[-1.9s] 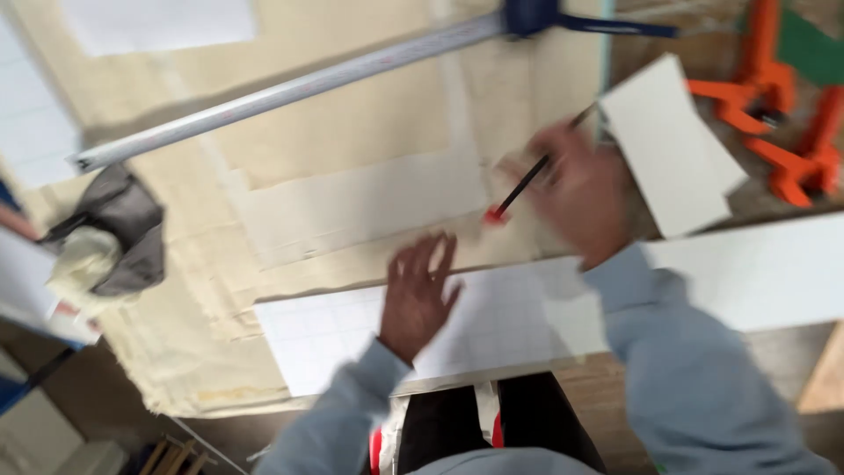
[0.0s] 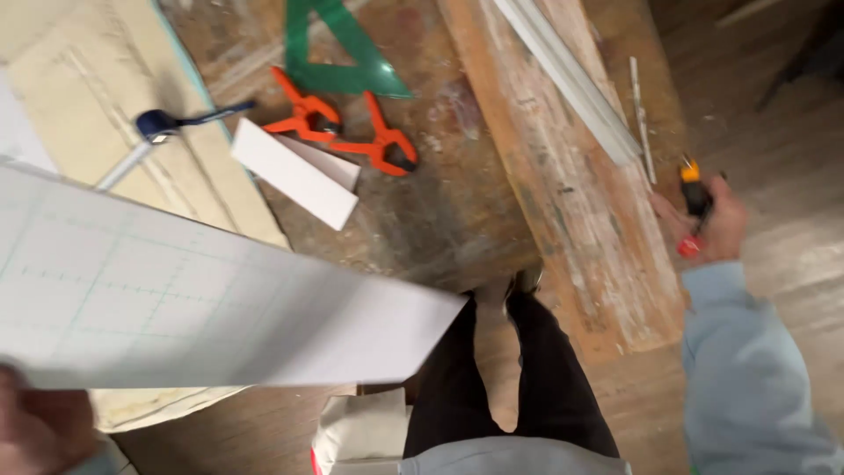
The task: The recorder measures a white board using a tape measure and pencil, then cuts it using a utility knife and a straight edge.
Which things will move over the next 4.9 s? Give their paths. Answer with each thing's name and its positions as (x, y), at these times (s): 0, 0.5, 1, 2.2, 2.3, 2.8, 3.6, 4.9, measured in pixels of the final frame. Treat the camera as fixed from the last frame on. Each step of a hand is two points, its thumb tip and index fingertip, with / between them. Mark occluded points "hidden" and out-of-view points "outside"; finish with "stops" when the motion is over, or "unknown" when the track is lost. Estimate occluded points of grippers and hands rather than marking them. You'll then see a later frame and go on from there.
long white gridded board: (112, 293) (273, 336) (363, 319) (395, 274) stops
black pencil with red topper: (702, 218) (622, 130) (632, 97) (378, 136) (365, 131) (305, 86) hidden (292, 71)
yellow and black utility knife: (692, 187) (605, 107) (587, 58) (346, 120) (339, 115) (288, 76) (308, 76) (297, 149)
green triangular set square: (332, 50) (332, 50) (332, 50) (332, 50) (332, 50) (332, 50) (285, 71) (173, 233)
aluminium straight edge: (561, 66) (561, 66) (523, 75) (394, 68) stops
left hand: outside/(1, 329) (265, 395)/(263, 375) (335, 385)/(334, 374) (303, 303)/(307, 319) (257, 239)/(253, 243) (234, 99)/(223, 106) (130, 140)/(127, 146) (126, 230)/(102, 195)
right hand: (706, 178)/(688, 181) (597, 117)/(603, 121) (570, 117)/(569, 110) (352, 154)/(344, 111) (346, 144)/(333, 99) (296, 83)/(279, 49) (293, 89)/(297, 64) (286, 130)/(283, 136)

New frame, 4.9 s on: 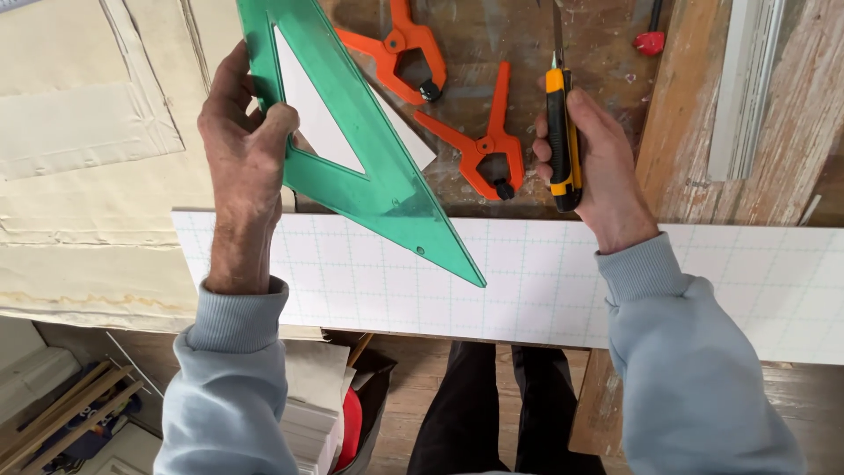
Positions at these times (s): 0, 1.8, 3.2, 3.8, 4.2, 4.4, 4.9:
yellow and black utility knife: (561, 116) (544, 54) hidden hidden hidden hidden hidden
green triangular set square: (336, 145) (421, 213) (679, 280) (678, 281) (645, 274) (645, 274) (661, 277)
left hand: (283, 117)/(259, 39) (408, 216)/(352, 156) (628, 405)/(635, 361) (627, 400)/(632, 356) (623, 385)/(623, 344) (621, 383)/(620, 344) (624, 401)/(616, 350)
right hand: (579, 90)/(544, 82) (568, 62)/(585, 61) (721, 400)/(769, 374) (750, 407)/(783, 382) (790, 414)/(804, 403) (796, 416)/(804, 403) (781, 416)/(785, 398)

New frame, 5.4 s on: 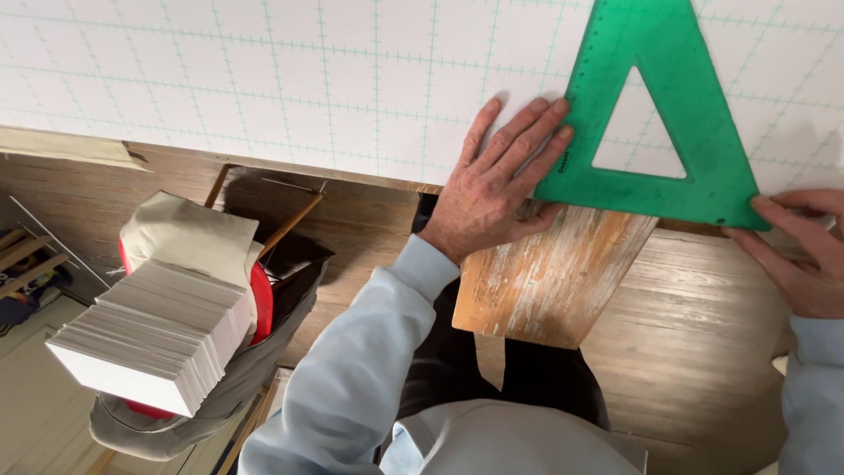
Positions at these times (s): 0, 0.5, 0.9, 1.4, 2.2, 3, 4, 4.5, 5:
green triangular set square: (641, 112) (642, 115) (638, 121) (645, 120) (645, 127) (635, 130) (640, 133) (700, 175) (656, 147)
right hand: (743, 232)/(760, 204) (741, 239)/(760, 210) (735, 239)/(755, 213) (746, 238)/(771, 215) (762, 241)/(776, 215) (732, 250)/(745, 219) (580, 226)/(647, 106) (595, 222)/(660, 116) (594, 233)/(659, 118)

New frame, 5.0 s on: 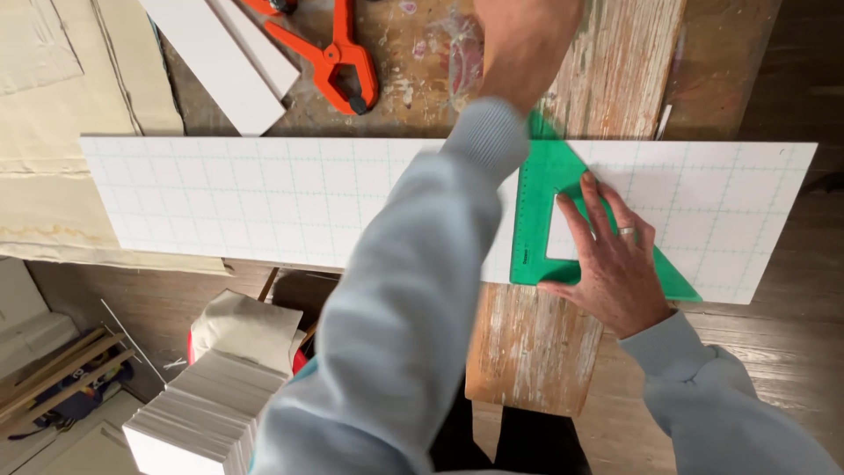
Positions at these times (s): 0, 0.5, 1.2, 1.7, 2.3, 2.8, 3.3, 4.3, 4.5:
green triangular set square: (570, 222) (569, 229) (552, 218) (554, 216) (549, 215) (554, 220) (603, 225) (732, 8) hidden
aluminium straight edge: hidden (482, 169) (479, 183) (484, 184) (482, 187) (485, 187) (491, 187) (501, 169) (494, 161)
right hand: (542, 293)/(562, 202) (536, 295)/(559, 207) (531, 298)/(549, 204) (535, 298)/(548, 201) (531, 294)/(544, 198) (536, 298)/(553, 203) (604, 315)/(611, 233) (697, 49)/(727, 3) unknown

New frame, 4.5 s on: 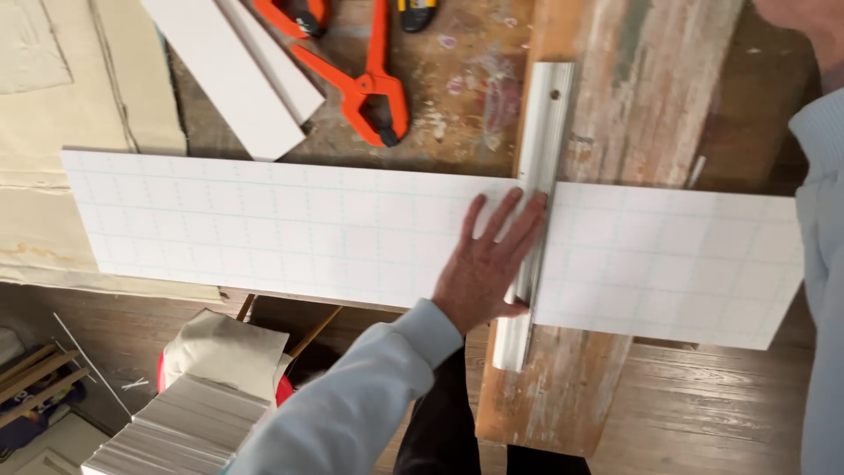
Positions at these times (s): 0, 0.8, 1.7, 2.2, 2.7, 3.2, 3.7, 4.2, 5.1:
yellow and black utility knife: (417, 11) hidden (563, 250) (534, 230) (523, 228) (520, 223) (508, 224) (506, 229) (498, 240)
aluminium straight edge: (534, 218) (527, 211) (509, 204) (508, 196) (503, 197) (499, 197) (498, 200) (496, 202) (492, 204)
left hand: (525, 316)/(537, 210) (521, 312)/(533, 216) (512, 305)/(515, 198) (512, 300)/(513, 194) (506, 292)/(510, 193) (491, 300)/(502, 195) unknown

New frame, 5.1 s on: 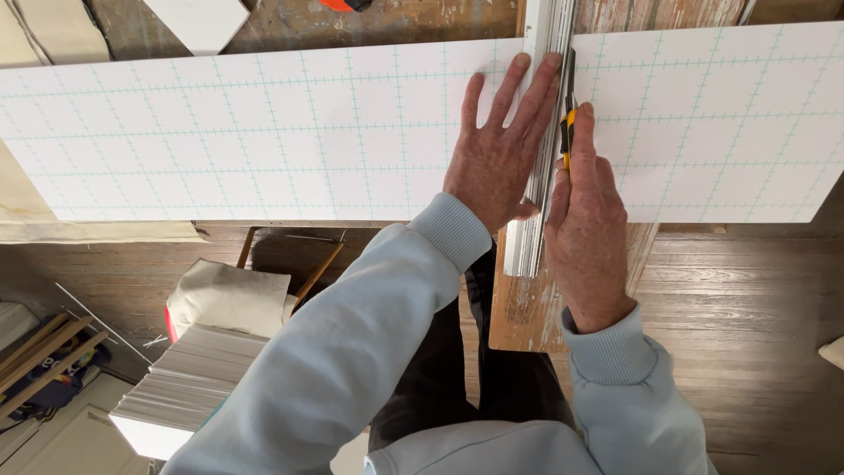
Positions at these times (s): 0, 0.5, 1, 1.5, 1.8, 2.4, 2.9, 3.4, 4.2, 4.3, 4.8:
yellow and black utility knife: (568, 128) (563, 157) (556, 194) (548, 248) (544, 288) (572, 112) (559, 114) (550, 164) (536, 309) (561, 311) (564, 98)
right hand: (560, 170)/(590, 110) (558, 195)/(586, 138) (549, 231)/(577, 177) (542, 284)/(565, 237) (542, 323)/(561, 276) (563, 151)/(597, 98) (552, 159)/(579, 100) (545, 204)/(570, 152) (537, 331)/(553, 287) (547, 332)/(565, 283) (560, 136)/(586, 70)

